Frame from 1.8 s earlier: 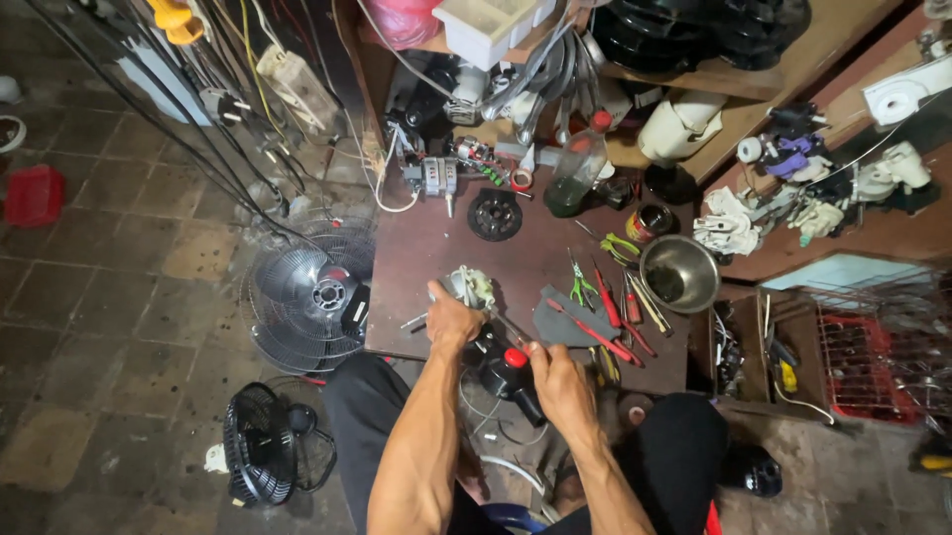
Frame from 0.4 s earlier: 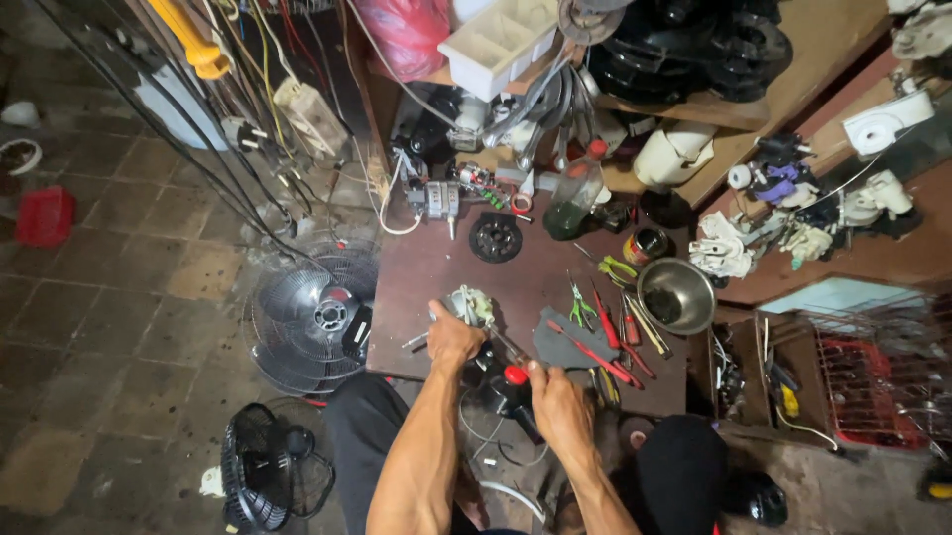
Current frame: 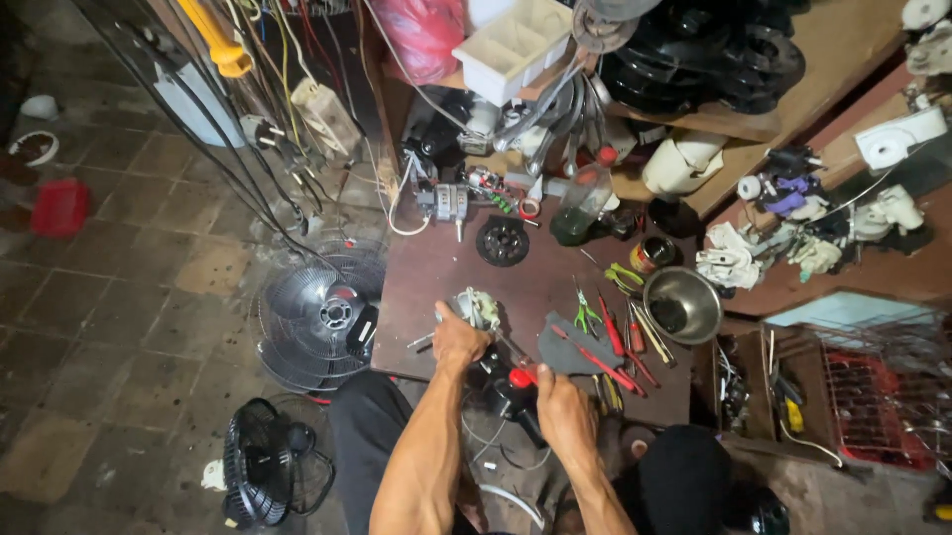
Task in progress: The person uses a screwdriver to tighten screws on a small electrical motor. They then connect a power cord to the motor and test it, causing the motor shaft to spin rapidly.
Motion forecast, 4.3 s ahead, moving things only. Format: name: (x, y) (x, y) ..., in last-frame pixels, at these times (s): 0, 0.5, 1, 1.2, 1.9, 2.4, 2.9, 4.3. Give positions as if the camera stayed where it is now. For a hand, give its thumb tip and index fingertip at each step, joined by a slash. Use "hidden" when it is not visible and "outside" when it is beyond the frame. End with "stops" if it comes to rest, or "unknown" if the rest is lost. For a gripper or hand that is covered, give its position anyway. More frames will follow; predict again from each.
red-handled screwdriver: (521, 355) (522, 358) (525, 367) (517, 357) (516, 354) (509, 350) (506, 354) (540, 332)
right hand: (545, 368)/(545, 390) (535, 375)/(545, 389) (534, 390)/(543, 391) (537, 376)/(543, 395) (529, 367)/(536, 386) (519, 369)/(518, 368) (519, 371)/(513, 373) (547, 374)/(545, 347)

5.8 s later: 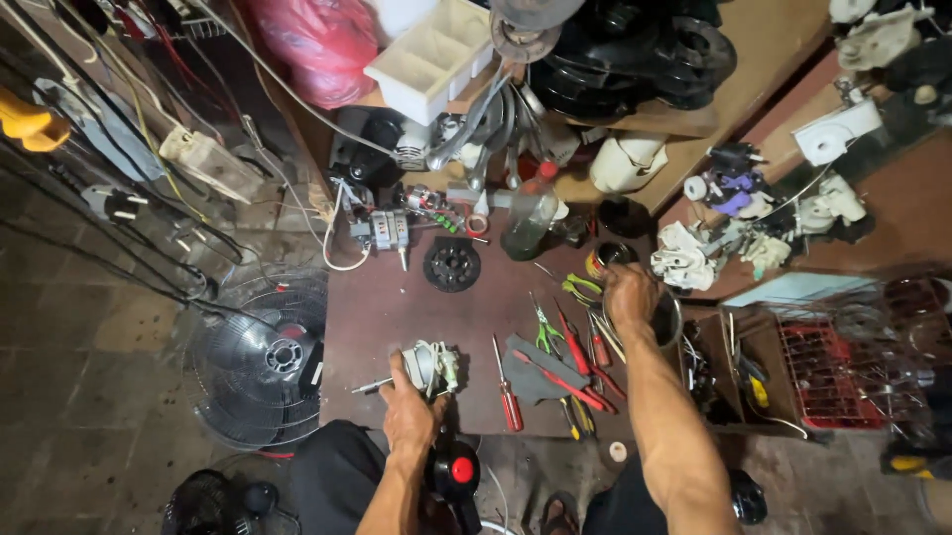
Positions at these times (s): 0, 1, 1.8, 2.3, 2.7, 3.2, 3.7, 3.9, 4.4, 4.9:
thin wooden stick: hidden (631, 247) (619, 244) (619, 286) (476, 380) (468, 383) (468, 383) (468, 385) stops
right hand: (609, 275)/(605, 268) (649, 254)/(646, 250) (634, 252)/(634, 247) (648, 284)/(638, 283) (517, 365)/(509, 364) (498, 368)/(489, 370) (495, 375)/(484, 376) (491, 379)/(481, 380) (486, 380)/(477, 382) (489, 385)/(482, 387)

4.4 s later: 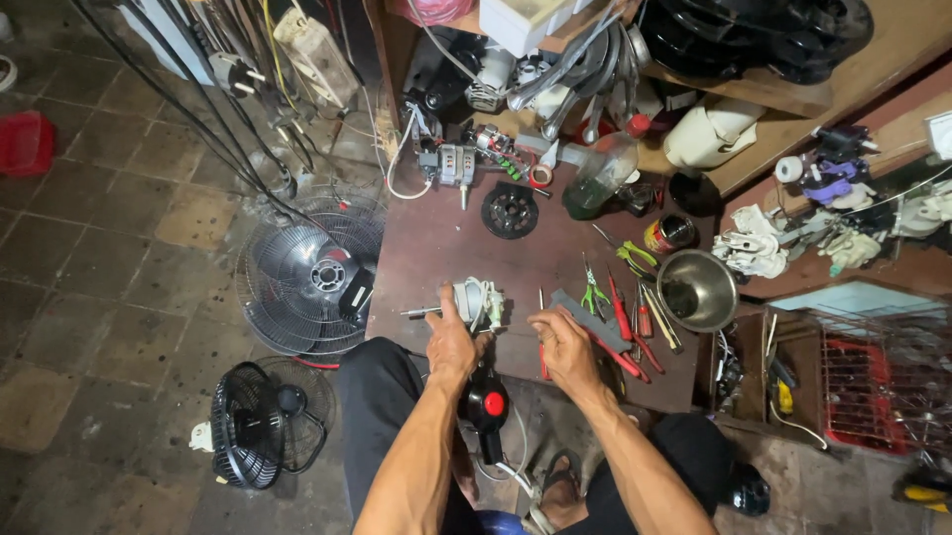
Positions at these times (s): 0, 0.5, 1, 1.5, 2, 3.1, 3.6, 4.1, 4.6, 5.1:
thin wooden stick: (516, 325) (515, 330) (513, 331) (512, 333) (508, 334) (503, 335) (507, 336) (501, 331) (494, 331) (490, 330)
right hand: (536, 320)/(527, 321) (537, 327)/(530, 327) (534, 332)/(525, 334) (532, 334)/(523, 337) (526, 336)/(517, 341) (520, 338)/(515, 343) (530, 337)/(523, 342) (514, 333)/(511, 337) (505, 330)/(501, 333) (503, 331)/(497, 334)

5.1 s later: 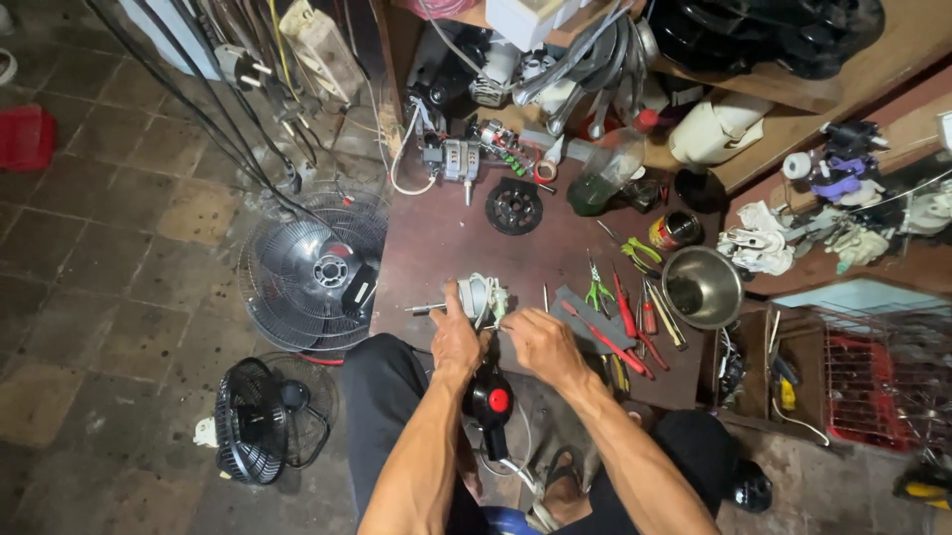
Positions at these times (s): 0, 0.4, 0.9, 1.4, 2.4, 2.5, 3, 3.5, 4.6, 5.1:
left hand: (488, 334)/(449, 281) (486, 331)/(449, 282) (491, 331)/(453, 279) (485, 328)/(453, 282) (491, 341)/(443, 288) (492, 338)/(445, 286) (488, 340)/(444, 287) (486, 346)/(440, 293) (451, 393)/(455, 416) (481, 484)/(475, 481)
right hand: (509, 328)/(502, 330) (615, 294)/(613, 293) (692, 244)/(687, 224) (533, 285)/(536, 293) (508, 262)/(514, 265) (499, 268)/(505, 270) (497, 274)/(502, 275) (568, 341)/(573, 356) (567, 375)/(563, 369) (523, 443)/(526, 452)

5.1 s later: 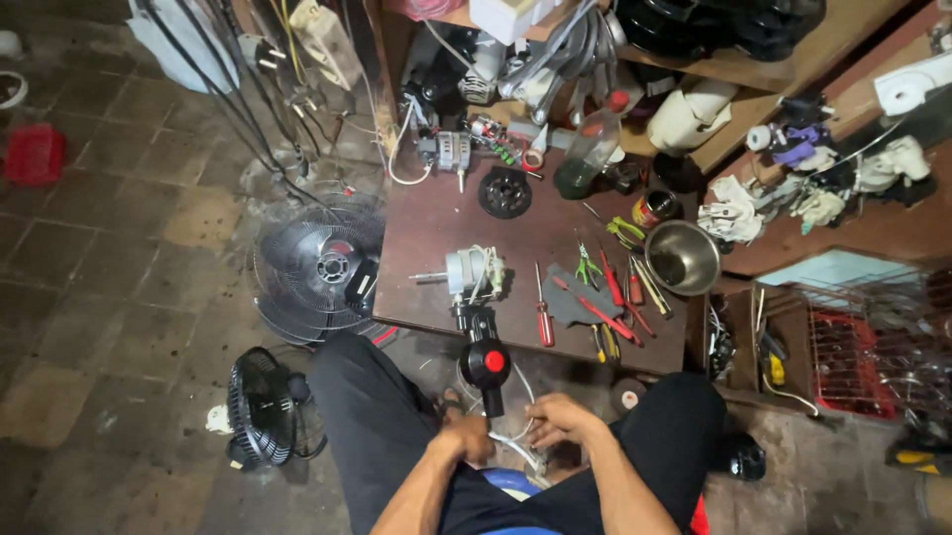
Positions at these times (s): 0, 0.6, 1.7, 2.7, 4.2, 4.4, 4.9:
white power cord with plug: (510, 443) (556, 407) (494, 410) (413, 423) (484, 303) (479, 280) (404, 203)
cream power strip: (326, 43) (326, 43) (326, 43) (326, 43) (326, 43) (343, 49) (351, 121)
left hand: (486, 452)/(481, 450) (558, 380)/(562, 395) (372, 357)/(384, 358) (327, 374)/(406, 348) (378, 68)/(333, 89) (376, 71)/(349, 74) (299, 116)/(372, 114)
right hand: (525, 410)/(528, 419) (538, 417)/(537, 426) (616, 399)/(599, 398) (451, 444)/(441, 453) (491, 328)/(482, 344) (492, 311)/(481, 318) (432, 229)/(432, 212)

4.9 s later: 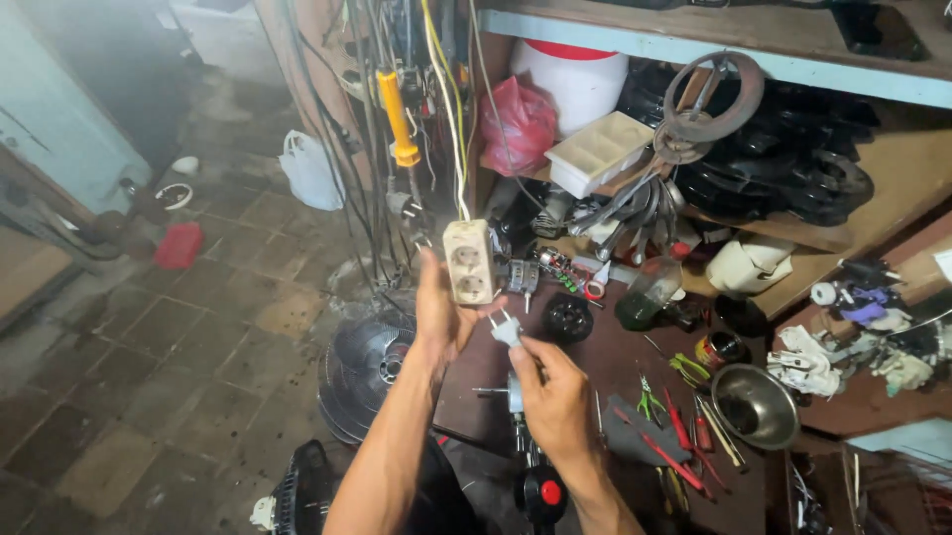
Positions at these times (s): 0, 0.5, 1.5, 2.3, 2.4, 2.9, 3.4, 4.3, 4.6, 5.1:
silver fan motor with black mount and red knob: (516, 395) (516, 395) (516, 395) (516, 395) (537, 401) (538, 402) (532, 393) stops
white power cord with plug: (507, 333) (491, 319) (498, 392) (470, 421) (469, 425) (419, 410) (398, 373) (457, 377) stops
cream power strip: (469, 263) (478, 275) (484, 282) stops
left hand: (422, 252)/(473, 253) (446, 293)/(464, 282) (438, 406)/(455, 410) (469, 466)/(506, 464) (468, 482)/(517, 503) (430, 467)/(419, 465) (440, 433)/(383, 407) (508, 491)/(513, 479) (530, 482)/(524, 485) (525, 485)/(515, 476)
right hand: (518, 353)/(517, 338) (505, 323)/(500, 323) (520, 474)/(513, 463) (520, 501)/(518, 495) (518, 500)/(548, 490) (489, 505)/(532, 489) (512, 498)/(557, 481) (521, 499)/(551, 465) (541, 487)/(547, 468) (535, 484)/(548, 481)

